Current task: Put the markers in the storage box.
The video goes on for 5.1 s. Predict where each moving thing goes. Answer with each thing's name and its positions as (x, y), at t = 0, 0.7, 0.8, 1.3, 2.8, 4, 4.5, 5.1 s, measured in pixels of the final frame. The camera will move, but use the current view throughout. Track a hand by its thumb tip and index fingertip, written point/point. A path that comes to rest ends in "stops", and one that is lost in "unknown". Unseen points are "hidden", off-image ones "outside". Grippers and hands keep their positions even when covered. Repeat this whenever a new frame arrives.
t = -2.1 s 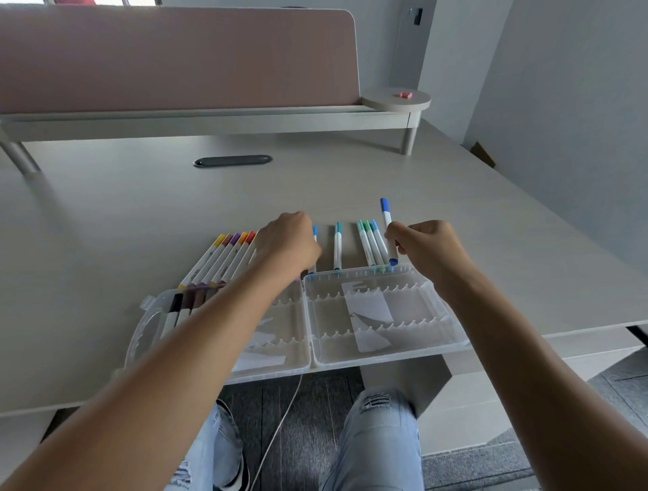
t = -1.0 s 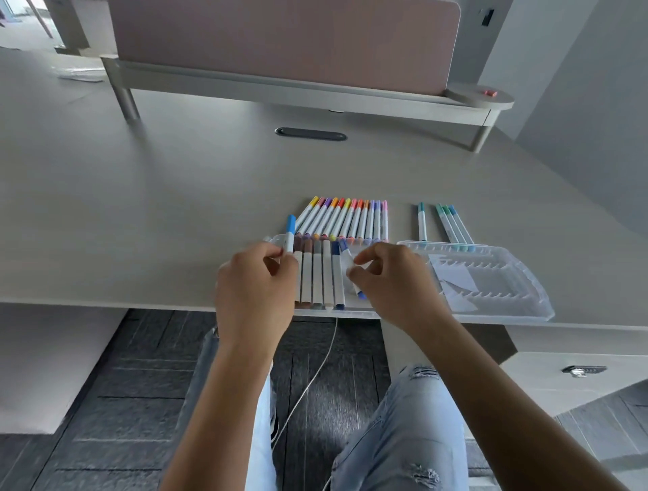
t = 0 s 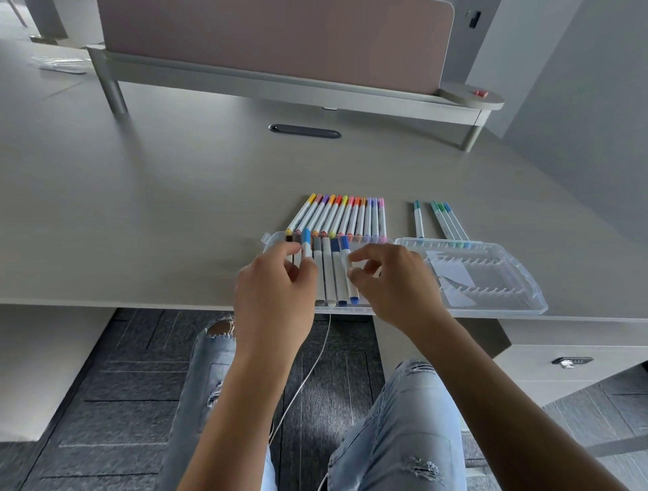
dark blue marker: (348, 270) (351, 263) (351, 261) (352, 256) stops
medium blue marker: (307, 261) (348, 262) (357, 261) (358, 258) (361, 252) stops
light blue marker: (457, 224) (457, 224) (457, 224) (457, 224) (467, 215) (368, 270) (367, 273) (366, 259)
dark teal marker: (418, 221) (418, 221) (418, 221) (418, 221) (425, 214) (317, 242) (341, 251) (373, 264)
left hand: (305, 252)/(305, 240) (348, 252)/(350, 245) (359, 251)/(357, 244) (363, 258)/(357, 255) (415, 211)/(419, 209) (317, 243)/(318, 232) (341, 251)/(342, 241) (381, 253)/(375, 247)
right hand: (353, 265)/(350, 253) (390, 266)/(381, 261) (404, 263)/(395, 262) (405, 266)/(398, 270) (464, 214)/(480, 228) (377, 261)/(386, 284) (369, 264)/(375, 274) (416, 252)/(414, 272)

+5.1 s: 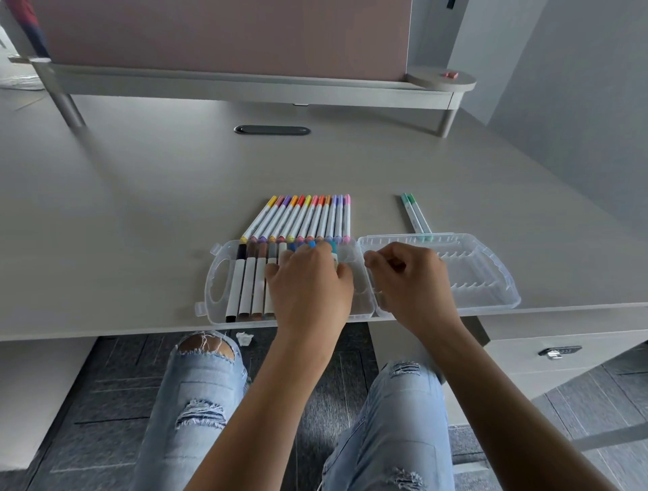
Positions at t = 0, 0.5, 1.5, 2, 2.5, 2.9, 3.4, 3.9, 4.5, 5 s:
sea green marker: (412, 216) (412, 216) (418, 210) (413, 196) (347, 246) (339, 280) (351, 275) (347, 280) (250, 259) (250, 259)
light green marker: (419, 216) (419, 216) (433, 208) (461, 188) (406, 230) (382, 260) (399, 269) (370, 274) (355, 280) (335, 283)
left hand: (336, 256)/(331, 250) (336, 264)/(333, 266) (411, 213)/(405, 211) (413, 194)/(404, 198) (355, 240)/(341, 231) (335, 264)/(328, 248) (347, 264)/(342, 260) (343, 276)/(340, 272) (343, 307)/(336, 288) (328, 308)/(322, 291)
right hand: (374, 252)/(373, 274) (379, 250)/(378, 272) (437, 215)/(453, 212) (462, 202)/(459, 217) (411, 235)/(407, 250) (386, 258)/(383, 247) (401, 262)/(398, 256) (374, 266)/(372, 260) (361, 269)/(359, 266) (348, 276)/(346, 273)

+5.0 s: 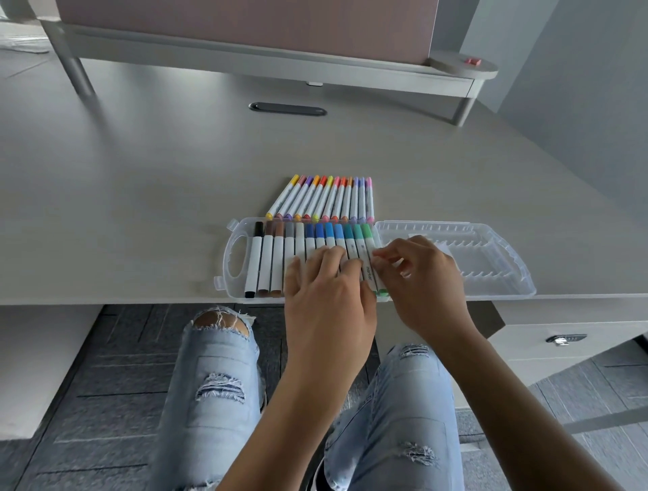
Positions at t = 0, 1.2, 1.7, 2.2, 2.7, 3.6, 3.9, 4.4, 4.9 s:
light green marker: (375, 260) (313, 229) stops
red marker: (315, 197) (315, 197) (322, 188) (311, 178) (260, 183) (310, 234) (328, 249) (331, 254) (329, 245)
red-orange marker: (338, 198) (338, 198) (338, 198) (338, 198) (342, 196) (352, 200) (385, 237) (356, 251) (338, 256)
left hand: (360, 286)/(353, 269) (309, 197)/(310, 202) (314, 193)/(311, 196) (307, 181)/(301, 192) (262, 189)/(258, 196) (313, 237)/(313, 220) (341, 250)/(332, 239) (326, 254)/(329, 239) (310, 244)/(319, 238)
right hand: (377, 256)/(374, 254) (379, 198)/(370, 200) (372, 196)/(372, 198) (376, 194)/(376, 194) (349, 192)/(348, 198) (361, 208)/(380, 232) (386, 241)/(396, 265) (355, 252)/(380, 278) (343, 250)/(356, 269)

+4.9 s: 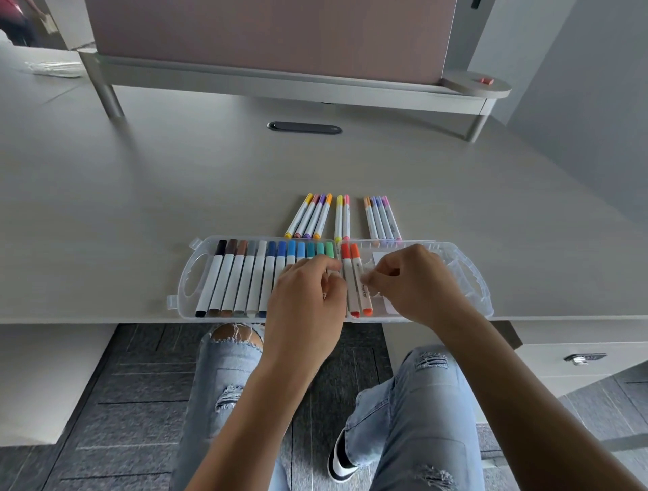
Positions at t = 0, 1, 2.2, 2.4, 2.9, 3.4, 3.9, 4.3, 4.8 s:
dark purple marker: (315, 217) (315, 217) (317, 204) (321, 214) (341, 236) (367, 269) (372, 274) stops
light purple marker: (385, 219) (385, 219) (385, 219) (382, 208) (386, 216) (424, 252) (412, 259) (387, 279) (381, 279)
left hand: (334, 269)/(342, 261) (329, 220)/(331, 223) (316, 203)/(307, 215) (316, 217)/(313, 223) (334, 255)/(334, 256) (387, 276)/(371, 257) (379, 272)/(368, 254) (353, 264)/(350, 269) (354, 259)/(350, 263)
right hand: (363, 271)/(376, 289) (385, 231)/(385, 246) (382, 222)/(390, 229) (380, 217)/(392, 216) (388, 224)/(397, 242) (422, 259)/(435, 282) (407, 261)/(420, 283) (384, 274)/(403, 296) (375, 275)/(390, 288)

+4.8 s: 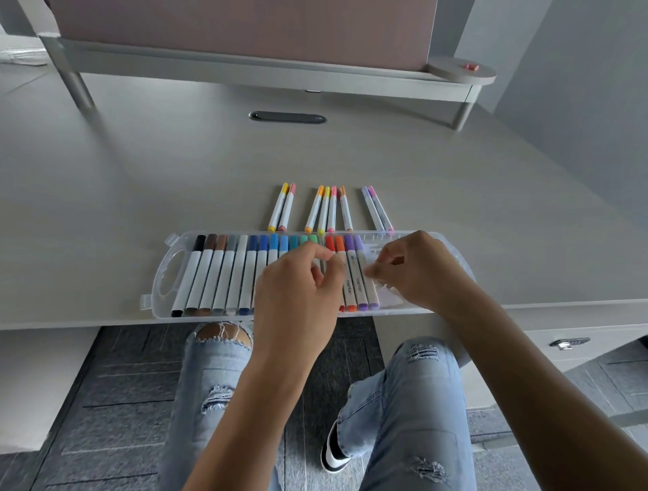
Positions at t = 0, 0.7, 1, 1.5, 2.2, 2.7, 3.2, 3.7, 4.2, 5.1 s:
light purple marker: (366, 271) (376, 251) stops
pale lavender marker: (373, 209) (373, 209) (364, 206) (377, 195) (386, 270) (382, 271) (383, 264) (384, 257) (385, 248) (385, 248)
dusty pink marker: (288, 207) (288, 207) (288, 207) (290, 198) (305, 193) (345, 242) (388, 264) (384, 256) (389, 259) (393, 254)
left hand: (337, 251)/(333, 255) (326, 209)/(324, 220) (319, 215)/(319, 220) (287, 206)/(282, 202) (302, 195)/(293, 206) (345, 248)/(340, 233) (399, 263)/(388, 241) (393, 270)/(388, 255) (398, 281)/(389, 245) (344, 199)/(337, 205)
right hand: (361, 267)/(376, 280) (371, 207)/(382, 209) (361, 204)/(380, 209) (383, 196)/(393, 217) (382, 262)/(397, 282) (378, 261)/(385, 280) (426, 237)/(426, 260) (436, 235)/(432, 256) (419, 222)/(414, 243) (376, 205)/(390, 214)

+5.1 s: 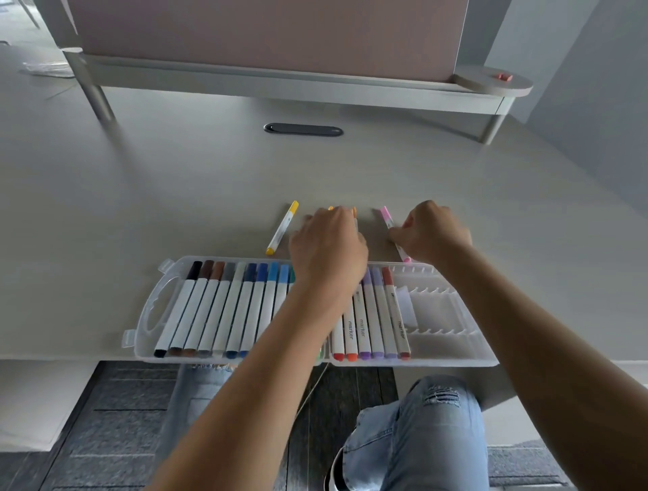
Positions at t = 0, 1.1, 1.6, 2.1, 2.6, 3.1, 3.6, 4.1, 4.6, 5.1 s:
coral pink marker: hidden (408, 296) (408, 304) (409, 310) stops
bright pink marker: (395, 234) (474, 300) (484, 304) (435, 311) (421, 309) stops
brownish orange marker: (354, 214) (354, 214) (354, 214) (354, 214) (354, 214) (354, 214) (361, 234) (372, 214) (445, 299) (428, 307)
bright orange marker: (324, 231) (324, 231) (324, 231) (324, 231) (324, 231) (324, 231) (324, 231) (321, 222) (357, 227) (374, 284)
left hand: (352, 227)/(344, 233) (416, 294)/(408, 280) (420, 307)/(404, 293) (413, 309)/(402, 302) (400, 307)/(391, 307) (350, 239)/(343, 239) (314, 224)/(311, 228) (311, 231)/(313, 230) (357, 234)/(348, 244) (380, 293)/(375, 272)
right hand: (389, 230)/(405, 241) (469, 291)/(464, 308) (478, 294)/(473, 312) (435, 301)/(444, 321) (422, 291)/(427, 308) (404, 264)/(406, 274) (352, 229)/(377, 238) (373, 212)/(380, 235) (442, 297)/(450, 317) (442, 292)/(442, 317)

